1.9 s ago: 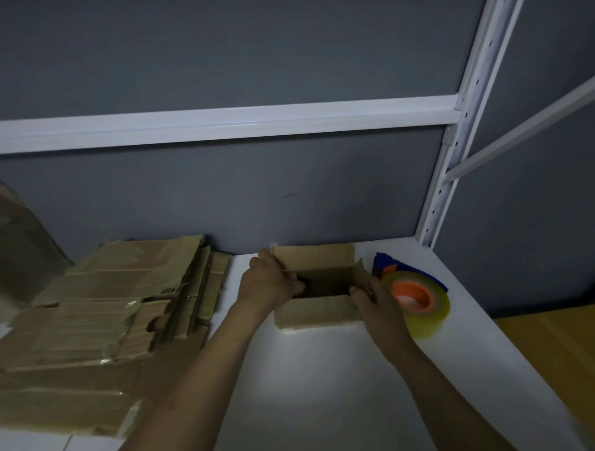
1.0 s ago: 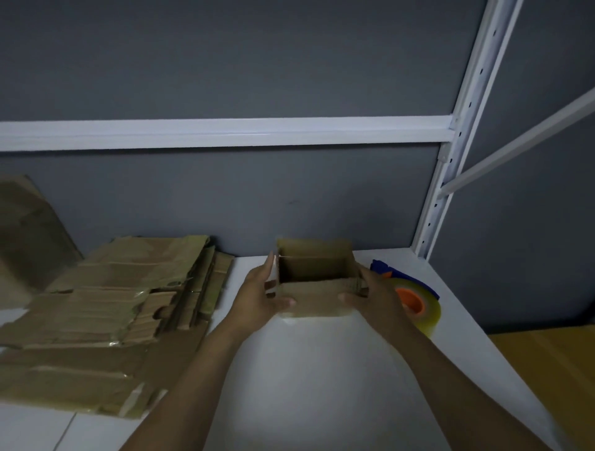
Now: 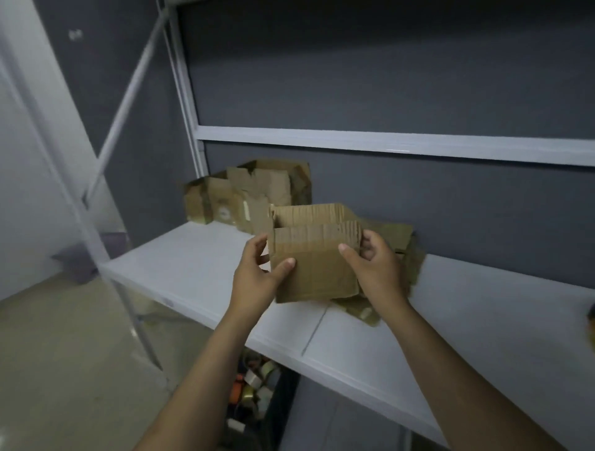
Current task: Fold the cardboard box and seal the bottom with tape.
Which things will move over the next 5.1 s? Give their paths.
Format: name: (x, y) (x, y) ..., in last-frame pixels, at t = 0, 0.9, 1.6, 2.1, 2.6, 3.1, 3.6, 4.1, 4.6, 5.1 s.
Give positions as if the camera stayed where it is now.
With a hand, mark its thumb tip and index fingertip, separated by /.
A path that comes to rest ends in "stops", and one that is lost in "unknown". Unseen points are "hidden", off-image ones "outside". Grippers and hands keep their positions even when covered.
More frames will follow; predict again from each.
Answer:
small open cardboard box: (314, 254) (159, 217) (161, 199) (146, 194) (152, 206) hidden hidden hidden hidden hidden
cardboard box with notched flaps and orange sticker: (390, 237) (390, 237) (390, 237) (390, 237) (390, 237) (339, 234) (351, 225) (433, 222) (526, 280) (532, 276)
left hand: (292, 258)/(273, 234) (160, 234)/(149, 210) (175, 214)/(158, 209) (164, 209)/(159, 199) (255, 234)/(257, 223) (329, 266)/(340, 241) (336, 247)/(342, 250) (437, 217)/(424, 181) (524, 220)/(492, 224) (548, 237)/(550, 243)
right hand: (338, 244)/(347, 232) (189, 217)/(193, 211) (184, 218)/(194, 210) (192, 217)/(203, 210) (275, 238)/(288, 236) (348, 263)/(370, 257) (386, 235)/(397, 244) (518, 213)/(520, 207) outside (570, 213)/(553, 222)

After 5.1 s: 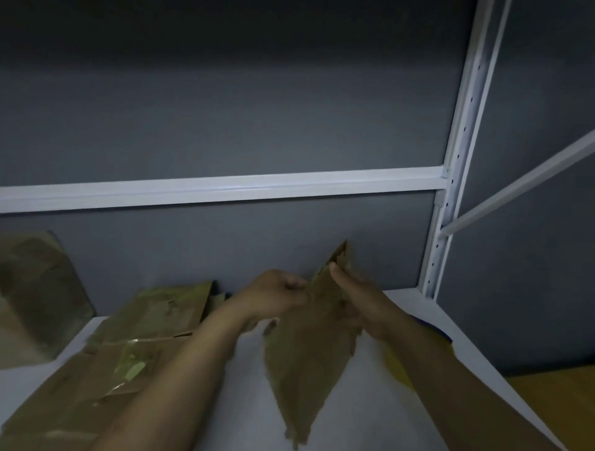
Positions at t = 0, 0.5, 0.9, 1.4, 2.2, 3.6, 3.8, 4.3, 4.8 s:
cardboard box with notched flaps and orange sticker: (311, 344) (327, 348) (331, 327) (336, 311) (337, 309) (317, 328) (318, 330) (323, 331) (335, 331)
left hand: (316, 290)/(320, 294) (320, 285)/(322, 288) (283, 272)/(293, 279) (288, 253)/(283, 251) (327, 319)/(303, 281) (292, 309)/(262, 274) (293, 308)/(284, 294) (339, 335)/(316, 292) (357, 337)/(326, 296)
right hand: (326, 259)/(324, 261) (343, 279)/(341, 280) (378, 264)/(372, 268) (376, 263)/(388, 287) (380, 289)/(370, 255) (335, 305)/(348, 261) (337, 304)/(338, 287) (333, 307)/(330, 299) (426, 338)/(428, 332)

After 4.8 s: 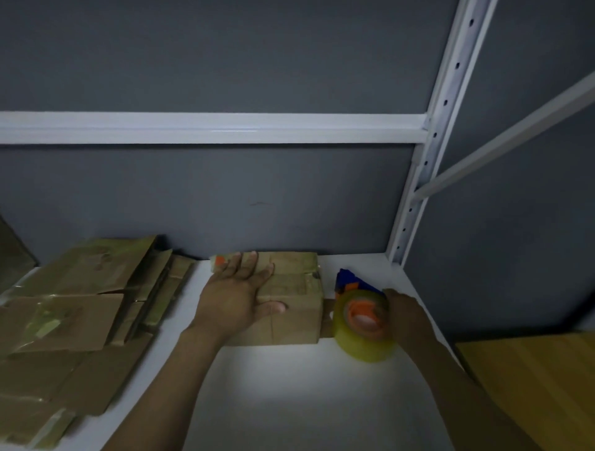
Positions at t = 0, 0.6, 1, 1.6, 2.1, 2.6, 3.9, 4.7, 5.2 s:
blue and orange tape dispenser with tape roll: (363, 316) (323, 224) (301, 235) (288, 235) (297, 238) (285, 247) (290, 249) (345, 244) (356, 260)
left hand: (285, 308)/(271, 259) (284, 295)/(271, 257) (239, 204)/(269, 236) (201, 200)/(206, 209) (216, 250)/(219, 256) (213, 268)/(217, 280) (266, 304)/(240, 238) (259, 298)/(250, 245) (300, 306)/(288, 256)
right hand: (378, 307)/(382, 301) (337, 223)/(355, 208) (317, 234)/(326, 208) (309, 243)/(286, 199) (304, 238)/(276, 208) (265, 263)/(256, 232) (264, 249)/(259, 233) (330, 241)/(316, 223) (339, 256)/(330, 239)

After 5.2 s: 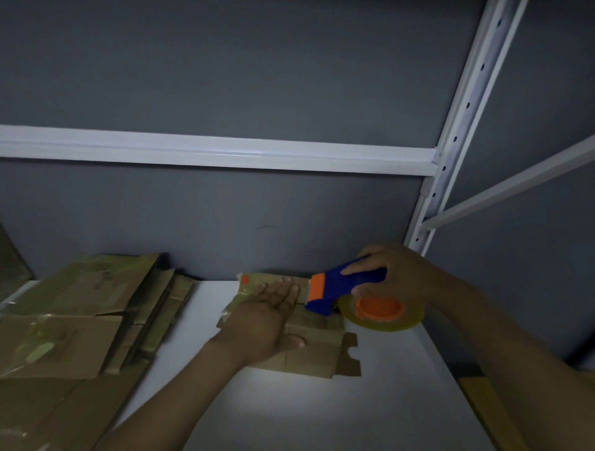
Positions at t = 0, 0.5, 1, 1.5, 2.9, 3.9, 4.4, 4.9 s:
cardboard box with notched flaps and orange sticker: (288, 324) (266, 322) (264, 316) (275, 320) (276, 340) (269, 334) (259, 337) (277, 338)
blue and orange tape dispenser with tape roll: (367, 294) (356, 310) (350, 339) (384, 366) (393, 370) stops
left hand: (307, 339)/(294, 283) (271, 323)/(262, 289) (301, 344)/(299, 279) (306, 341)/(303, 279) (303, 351)/(298, 290) (297, 345)/(297, 286) (235, 361)/(233, 288) (277, 339)/(266, 312)
right hand: (350, 289)/(340, 270) (341, 296)/(334, 275) (340, 339)/(337, 296) (367, 362)/(364, 321) (317, 305)/(307, 320) (318, 311)/(301, 318) (297, 290)/(310, 282) (311, 307)/(311, 277)

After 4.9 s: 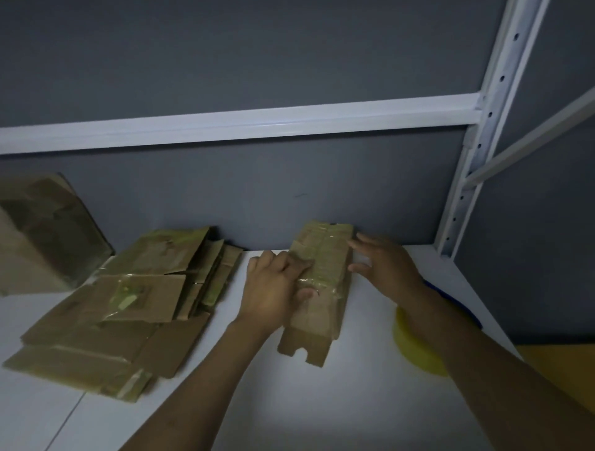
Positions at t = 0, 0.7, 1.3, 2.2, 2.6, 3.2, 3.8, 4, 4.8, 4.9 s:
cardboard box with notched flaps and orange sticker: (318, 284) (331, 272) (331, 272) (331, 272) (331, 272) (322, 272) (318, 271) (314, 272) (315, 276) (315, 277)
blue and orange tape dispenser with tape roll: (432, 330) (418, 297) (403, 271) (408, 272) (401, 266) (388, 270) (417, 283) (383, 300) (416, 310) (413, 312)
left hand: (318, 288)/(308, 268) (402, 283)/(381, 266) (348, 219)/(381, 241) (285, 259)/(287, 254) (292, 272)/(298, 284) (328, 281)/(300, 243) (326, 294)/(309, 251) (324, 294)/(311, 254) (330, 301)/(319, 257) (330, 300)/(321, 255)
right hand: (350, 265)/(348, 237) (425, 290)/(441, 289) (394, 281)/(407, 213) (395, 272)/(376, 223) (383, 266)/(362, 224) (369, 269)/(348, 227) (395, 281)/(376, 237) (367, 298)/(351, 256) (391, 303)/(383, 260) (389, 304)/(380, 263)

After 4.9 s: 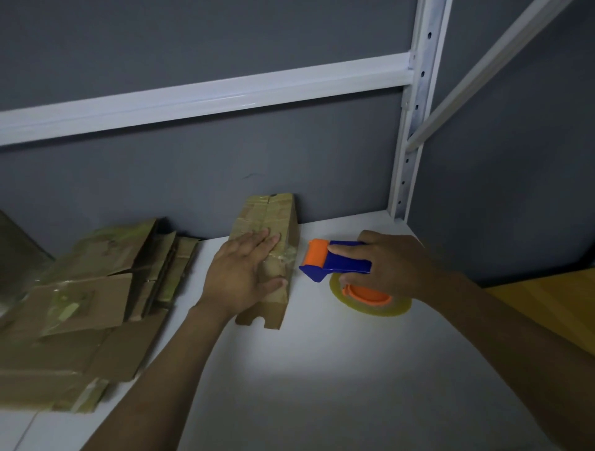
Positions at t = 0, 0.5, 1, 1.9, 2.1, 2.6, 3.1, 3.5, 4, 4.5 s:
blue and orange tape dispenser with tape roll: (359, 275) (341, 292) (368, 303) stops
left hand: (285, 276)/(273, 233) (290, 279)/(277, 228) (286, 274)/(279, 220) (280, 277)/(273, 227) (284, 274)/(276, 224) (238, 264)/(247, 233) (256, 263)/(248, 245) (263, 253)/(245, 247) (250, 263)/(251, 244) (233, 231)/(225, 216)
right hand: (339, 271)/(329, 233) (315, 269)/(310, 248) (355, 268)/(352, 273) (287, 259)/(285, 275) (293, 251)/(277, 222) (293, 257)/(273, 233) (284, 257)/(274, 242) (263, 252)/(277, 242) (283, 255)/(273, 240) (257, 274)/(263, 243)

